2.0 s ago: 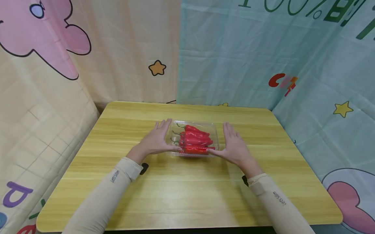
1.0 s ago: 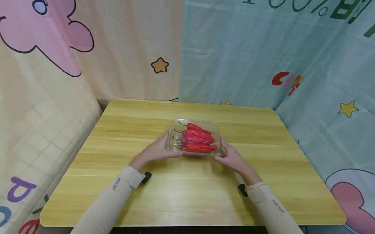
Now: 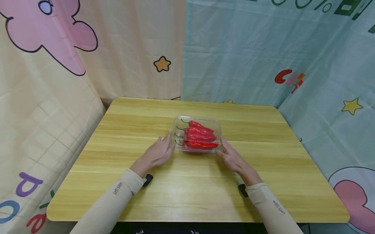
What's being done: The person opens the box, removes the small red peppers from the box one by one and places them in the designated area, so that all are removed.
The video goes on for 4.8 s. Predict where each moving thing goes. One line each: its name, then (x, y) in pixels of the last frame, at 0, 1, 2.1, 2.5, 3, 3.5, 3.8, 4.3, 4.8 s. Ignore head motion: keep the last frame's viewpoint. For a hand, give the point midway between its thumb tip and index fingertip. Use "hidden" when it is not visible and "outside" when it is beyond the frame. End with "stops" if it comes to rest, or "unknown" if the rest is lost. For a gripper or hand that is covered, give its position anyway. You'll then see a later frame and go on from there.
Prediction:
left hand: (171, 138) (170, 133) (172, 117) (173, 116) (173, 115) (174, 118) (175, 121) stops
right hand: (219, 142) (223, 139) (222, 122) (222, 118) (220, 122) (217, 126) (216, 128) stops

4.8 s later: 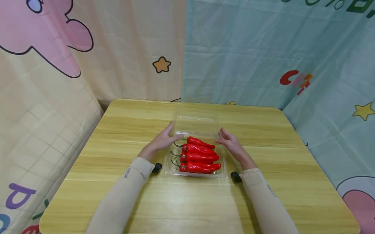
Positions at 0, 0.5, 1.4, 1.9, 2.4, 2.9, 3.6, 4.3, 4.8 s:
clear plastic clamshell box: (196, 144) (196, 144) (196, 144) (196, 144) (197, 141) (197, 136) stops
small red pepper: (200, 157) (200, 157) (200, 157) (200, 157) (200, 157) (200, 157) (200, 157) (200, 157) (204, 142)
left hand: (176, 128) (176, 128) (174, 142) (170, 153) (173, 149) (174, 144) stops
right hand: (217, 134) (217, 134) (222, 135) (222, 137) (219, 136) (212, 135) (209, 140) (205, 147) (202, 148)

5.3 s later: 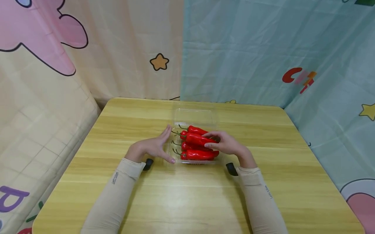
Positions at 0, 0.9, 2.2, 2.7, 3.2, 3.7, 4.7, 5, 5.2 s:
small red pepper: (197, 139) (223, 123) (242, 137) stops
right hand: (203, 143) (221, 128) (240, 139) (242, 140) (243, 130) (227, 134) (209, 147) (206, 151) (205, 155)

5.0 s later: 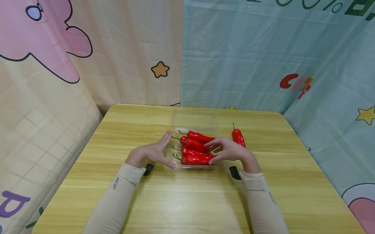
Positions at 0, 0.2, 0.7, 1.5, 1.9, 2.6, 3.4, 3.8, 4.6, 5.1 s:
small red pepper: (199, 159) (199, 159) (199, 159) (200, 157) (200, 153) (205, 138) (220, 123) (232, 121) (245, 129) (247, 134)
right hand: (206, 155) (204, 159) (203, 160) (205, 160) (206, 157) (209, 144) (224, 129) (235, 125) (247, 131) (249, 137)

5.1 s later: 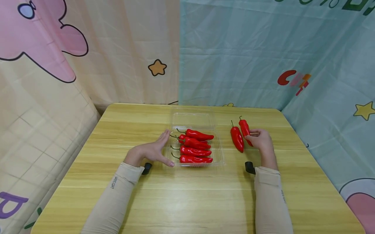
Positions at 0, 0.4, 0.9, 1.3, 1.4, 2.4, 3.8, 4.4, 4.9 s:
right hand: (247, 134) (247, 137) (246, 140) (246, 140) (246, 140) (246, 138) (247, 138) (241, 128) (228, 130)

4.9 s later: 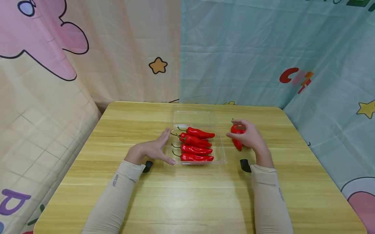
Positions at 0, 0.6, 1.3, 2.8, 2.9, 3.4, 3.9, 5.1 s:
right hand: (229, 128) (219, 133) (213, 137) (200, 146) (199, 146) (197, 147) (197, 147) (200, 139)

